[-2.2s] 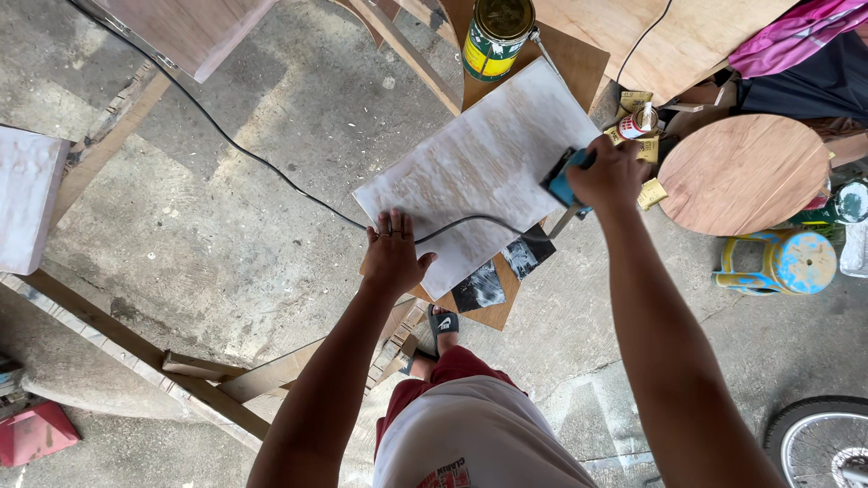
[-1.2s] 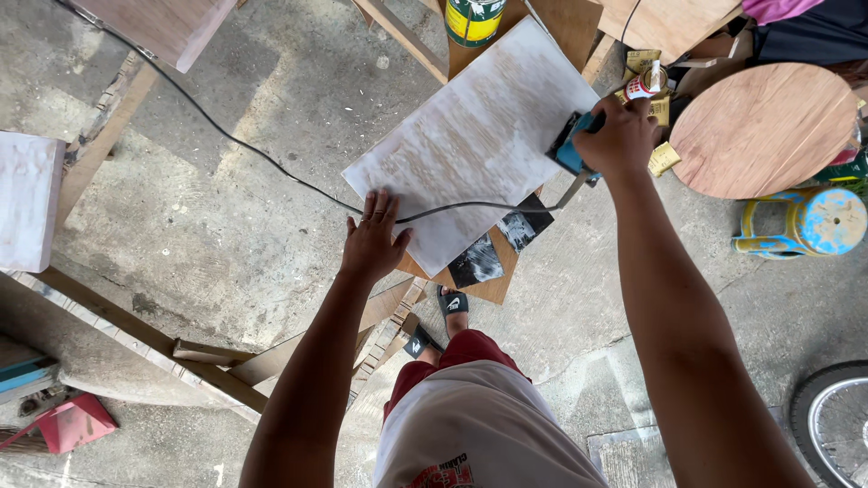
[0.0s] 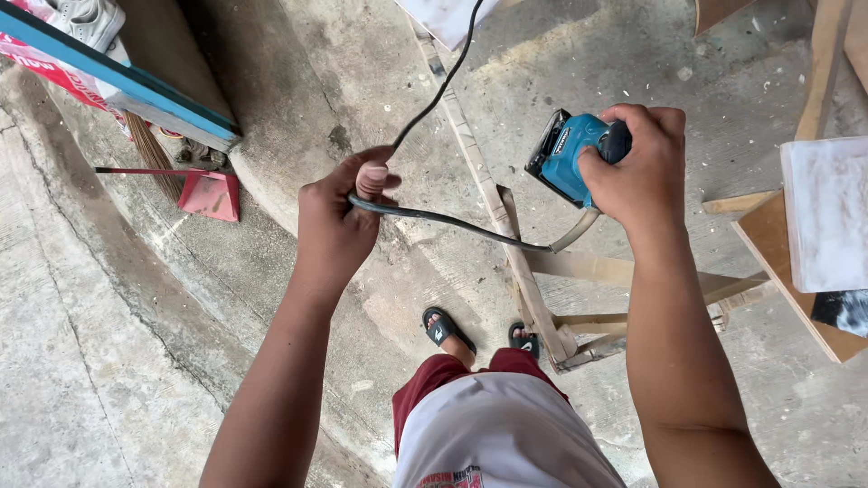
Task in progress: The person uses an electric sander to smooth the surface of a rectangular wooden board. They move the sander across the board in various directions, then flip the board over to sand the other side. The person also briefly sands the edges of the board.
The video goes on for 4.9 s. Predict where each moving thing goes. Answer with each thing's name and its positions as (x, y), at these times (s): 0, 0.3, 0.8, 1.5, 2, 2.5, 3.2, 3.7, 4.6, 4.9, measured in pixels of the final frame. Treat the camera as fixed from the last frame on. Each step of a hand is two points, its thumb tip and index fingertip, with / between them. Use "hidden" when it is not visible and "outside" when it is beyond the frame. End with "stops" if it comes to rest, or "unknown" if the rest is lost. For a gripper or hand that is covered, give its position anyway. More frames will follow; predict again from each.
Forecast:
blue electric palm sander: (575, 157) (506, 125) (437, 161) (344, 89) (361, 126) (418, 111) (396, 75) (411, 66) (283, 9) (275, 7)
whitewashed rectangular wooden board: (448, 16) (448, 16) (448, 16) (448, 16) (339, 90) (352, 100) (355, 100) (348, 91) (346, 98) (342, 97)
left hand: (382, 164)/(395, 149) (292, 178)/(272, 89) (291, 207)/(252, 140) (258, 85)/(240, 68) (273, 133)/(277, 124) (290, 130)/(290, 120) (290, 127)/(294, 120) (284, 120)/(287, 114) (277, 108)/(283, 106) (270, 102)/(274, 102)
right hand: (590, 151)/(608, 116) (518, 115)/(523, 87) (436, 165)/(442, 144) (343, 97)/(356, 79) (356, 143)/(372, 121) (415, 122)/(433, 108) (395, 86)/(409, 68) (412, 75)/(427, 57) (283, 22)/outside (276, 22)/outside

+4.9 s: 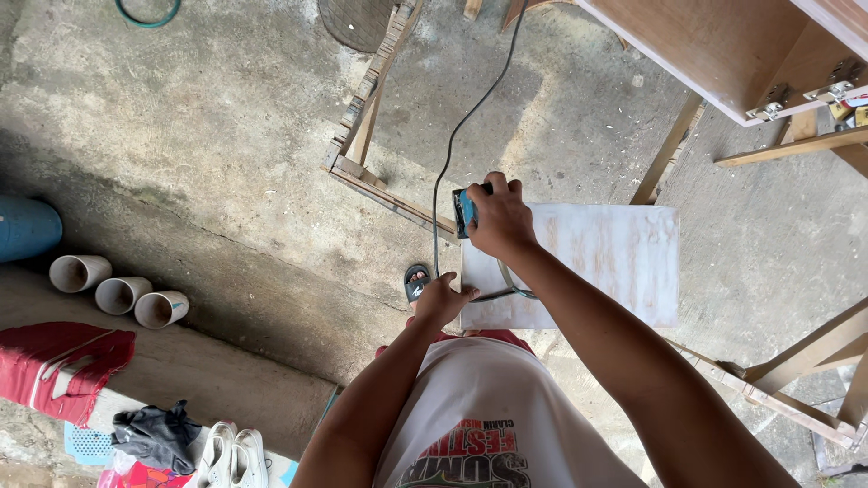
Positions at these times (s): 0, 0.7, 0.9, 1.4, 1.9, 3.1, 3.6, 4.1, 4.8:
blue electric palm sander: (469, 211) (474, 209) (467, 208) (475, 187) (482, 185) (489, 188) (483, 188) (477, 191) (466, 191)
right hand: (476, 225)/(473, 203) (480, 220)/(480, 197) (474, 220)/(472, 196) (479, 198)/(483, 175) (486, 192)/(493, 171) (493, 198)/(500, 176) (485, 195)/(492, 174) (479, 199)/(485, 178) (467, 198)/(472, 176)

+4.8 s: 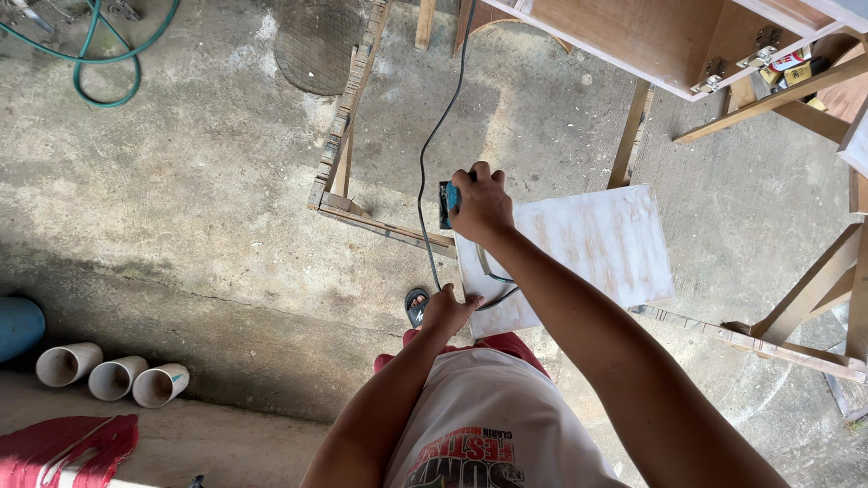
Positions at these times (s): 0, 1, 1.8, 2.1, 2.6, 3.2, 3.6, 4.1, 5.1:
blue electric palm sander: (454, 202) (567, 224) (536, 266) (489, 252) (475, 229) (466, 219) (466, 235) (487, 228) (496, 266)
left hand: (481, 296)/(449, 288) (481, 297)/(447, 289) (471, 309)/(446, 294) (471, 317)/(447, 298) (474, 318)/(445, 300) (475, 315)/(440, 296) (473, 315)/(439, 297) (475, 314)/(441, 297) (416, 272)/(432, 249)
right hand: (456, 209)/(458, 187) (586, 230)/(595, 193) (540, 254)/(538, 220) (492, 265)/(484, 233) (479, 235)/(480, 202) (469, 219)/(475, 189) (470, 244)/(465, 212) (492, 229)/(498, 198) (498, 271)/(514, 240)

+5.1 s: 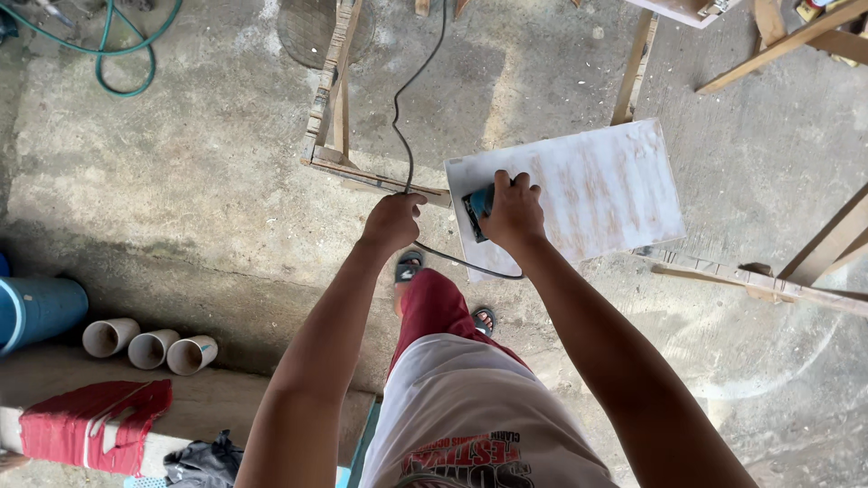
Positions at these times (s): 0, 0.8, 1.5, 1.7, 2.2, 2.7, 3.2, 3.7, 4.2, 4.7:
blue electric palm sander: (484, 210) (513, 254) (490, 240) (474, 204) (492, 256) (505, 274) (529, 274) (544, 237) (521, 174) (523, 210)
whitewashed rectangular wooden board: (566, 198) (582, 185) (587, 187) (580, 192) (581, 192) (582, 193) (578, 194) (577, 191) (574, 182) (574, 182)
left hand: (406, 222)/(422, 200) (491, 164)/(481, 176) (488, 174)/(482, 183) (486, 176)/(482, 182) (488, 175)/(484, 180) (487, 176)/(485, 180) (486, 177)/(483, 177) (485, 173)/(483, 175) (443, 196)/(446, 196) (462, 278)/(457, 266)
right hand: (487, 215)/(501, 182) (505, 265)/(545, 250) (480, 252)/(512, 238) (454, 216)/(486, 197) (477, 270)/(510, 256) (489, 287)/(521, 274) (520, 286)/(555, 271) (542, 241)/(580, 234) (516, 174)/(557, 163) (516, 213)/(558, 209)

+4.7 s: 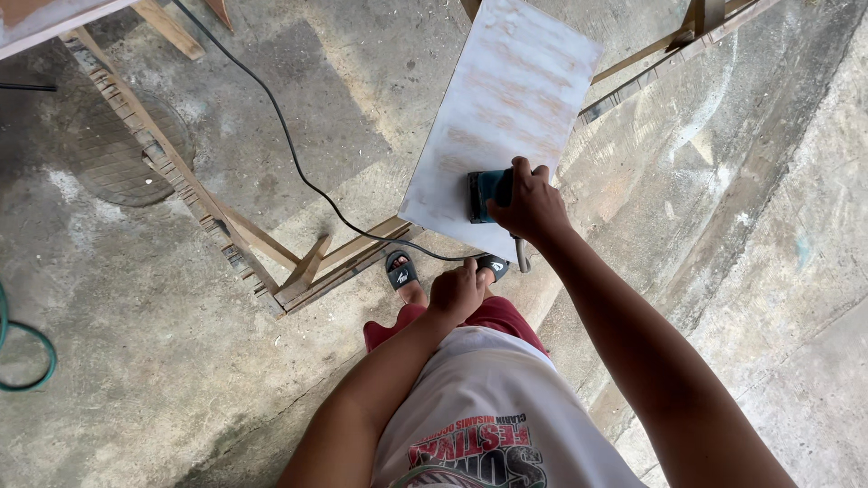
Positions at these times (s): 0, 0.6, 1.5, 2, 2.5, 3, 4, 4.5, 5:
blue electric palm sander: (491, 195) (444, 199) (455, 102) (452, 80) (459, 91) (455, 95) (469, 44) outside (488, 17)
whitewashed rectangular wooden board: (503, 129) (503, 129) (499, 139) (497, 136) (495, 136) (496, 139) (495, 140) (499, 136) (493, 147)
left hand: (484, 277)/(471, 270) (406, 298)/(399, 302) (462, 192)/(460, 201) (461, 192)/(457, 202) (460, 195)/(458, 203) (459, 193)/(456, 204) (470, 198)/(450, 183) (466, 197)/(448, 185) (465, 196)/(442, 186)
right hand: (490, 205)/(516, 168) (438, 203)/(457, 174) (460, 101)/(442, 73) (452, 76)/(437, 44) (464, 92)/(447, 57) (461, 92)/(440, 60) (475, 41)/(455, 8) outside (496, 19)/outside

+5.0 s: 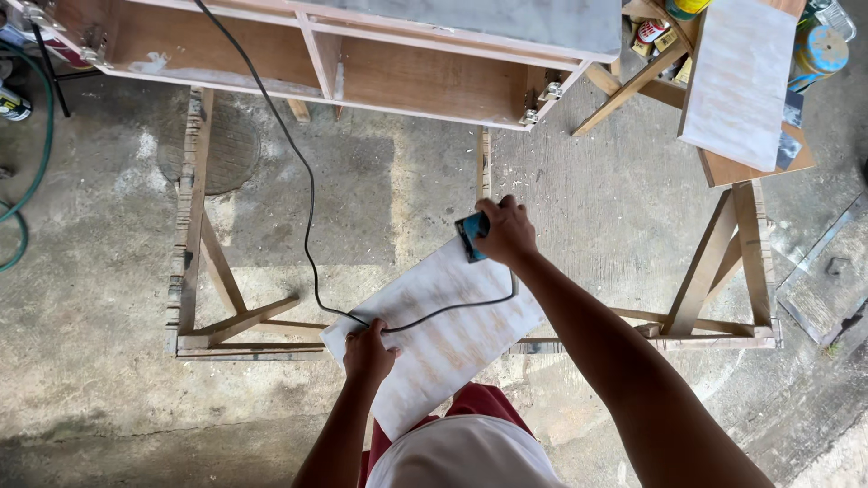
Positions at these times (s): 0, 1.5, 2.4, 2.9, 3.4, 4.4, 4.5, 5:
blue electric palm sander: (476, 235) (485, 231) (477, 269) (479, 283) (479, 295) (489, 235) (472, 252) (517, 289)
right hand: (480, 240)/(479, 209) (488, 231)/(489, 201) (483, 278)/(479, 246) (481, 287)/(479, 254) (485, 298)/(480, 265) (491, 236)/(496, 207) (478, 257)/(481, 226) (519, 294)/(530, 267)

